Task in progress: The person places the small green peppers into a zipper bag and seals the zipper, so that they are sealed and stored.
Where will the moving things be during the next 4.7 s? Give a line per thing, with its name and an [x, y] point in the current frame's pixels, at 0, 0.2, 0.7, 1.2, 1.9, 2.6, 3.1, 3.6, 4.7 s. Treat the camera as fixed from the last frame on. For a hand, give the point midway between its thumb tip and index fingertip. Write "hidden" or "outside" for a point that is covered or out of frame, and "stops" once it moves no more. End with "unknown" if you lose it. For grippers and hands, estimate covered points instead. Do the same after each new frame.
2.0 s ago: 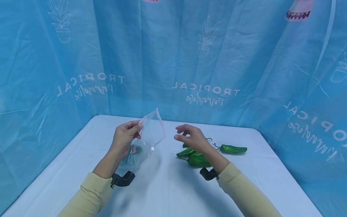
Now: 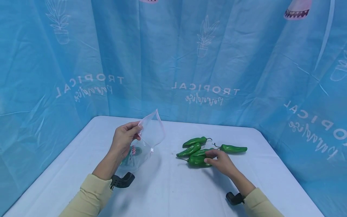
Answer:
green pepper: [201, 162] [200, 162] [201, 161] [201, 161] [201, 162] [199, 158] [199, 149] [195, 143] [179, 139]
right hand: [200, 156] [201, 156] [203, 158] [203, 160] [204, 163] [201, 158] [201, 151] [198, 145] [184, 138]

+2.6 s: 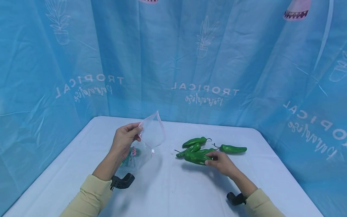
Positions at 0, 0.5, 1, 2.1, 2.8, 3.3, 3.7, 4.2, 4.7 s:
green pepper: [198, 158] [198, 149] [195, 144] [180, 139] [174, 136] [170, 134] [166, 135] [162, 138] [146, 147]
right hand: [201, 158] [201, 151] [198, 145] [184, 138] [177, 135] [173, 133] [168, 133] [164, 133] [169, 134]

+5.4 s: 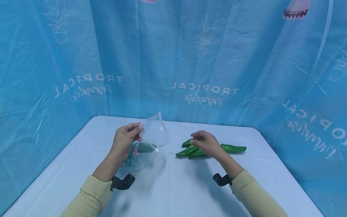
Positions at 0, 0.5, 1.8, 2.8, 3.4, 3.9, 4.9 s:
green pepper: [201, 154] [201, 154] [202, 152] [204, 156] [206, 157] [204, 156] [196, 144]
right hand: [186, 138] [193, 142] [204, 147] [208, 156] [209, 158] [207, 155] [199, 145]

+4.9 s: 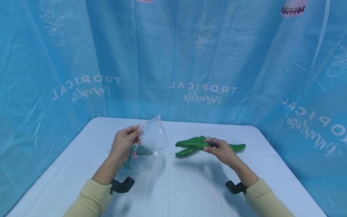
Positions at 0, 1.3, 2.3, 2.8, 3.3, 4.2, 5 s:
green pepper: [193, 144] [175, 136] [163, 137] [160, 137] [157, 138] [149, 147] [148, 146]
right hand: [198, 144] [181, 135] [169, 135] [163, 135] [158, 135] [168, 134] [189, 138]

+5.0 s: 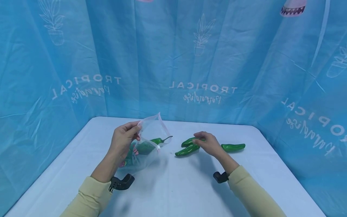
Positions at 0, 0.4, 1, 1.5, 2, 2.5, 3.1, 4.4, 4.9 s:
green pepper: [187, 150] [187, 150] [187, 150] [189, 152] [190, 151] [189, 152] [190, 154] [186, 143] [186, 140]
right hand: [189, 138] [189, 140] [190, 142] [192, 145] [194, 151] [193, 153] [195, 155] [192, 143] [191, 139]

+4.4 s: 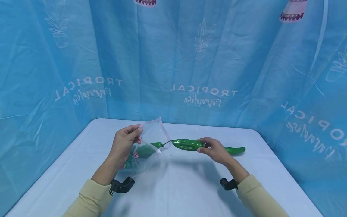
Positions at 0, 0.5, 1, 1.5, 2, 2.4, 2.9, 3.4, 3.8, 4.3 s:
green pepper: [188, 145] [187, 142] [183, 139] [174, 137] [164, 138] [162, 138] [161, 141] [157, 141] [150, 154] [149, 154]
right hand: [192, 145] [192, 141] [188, 140] [180, 137] [172, 138] [166, 137] [165, 137] [159, 136] [156, 136] [170, 134]

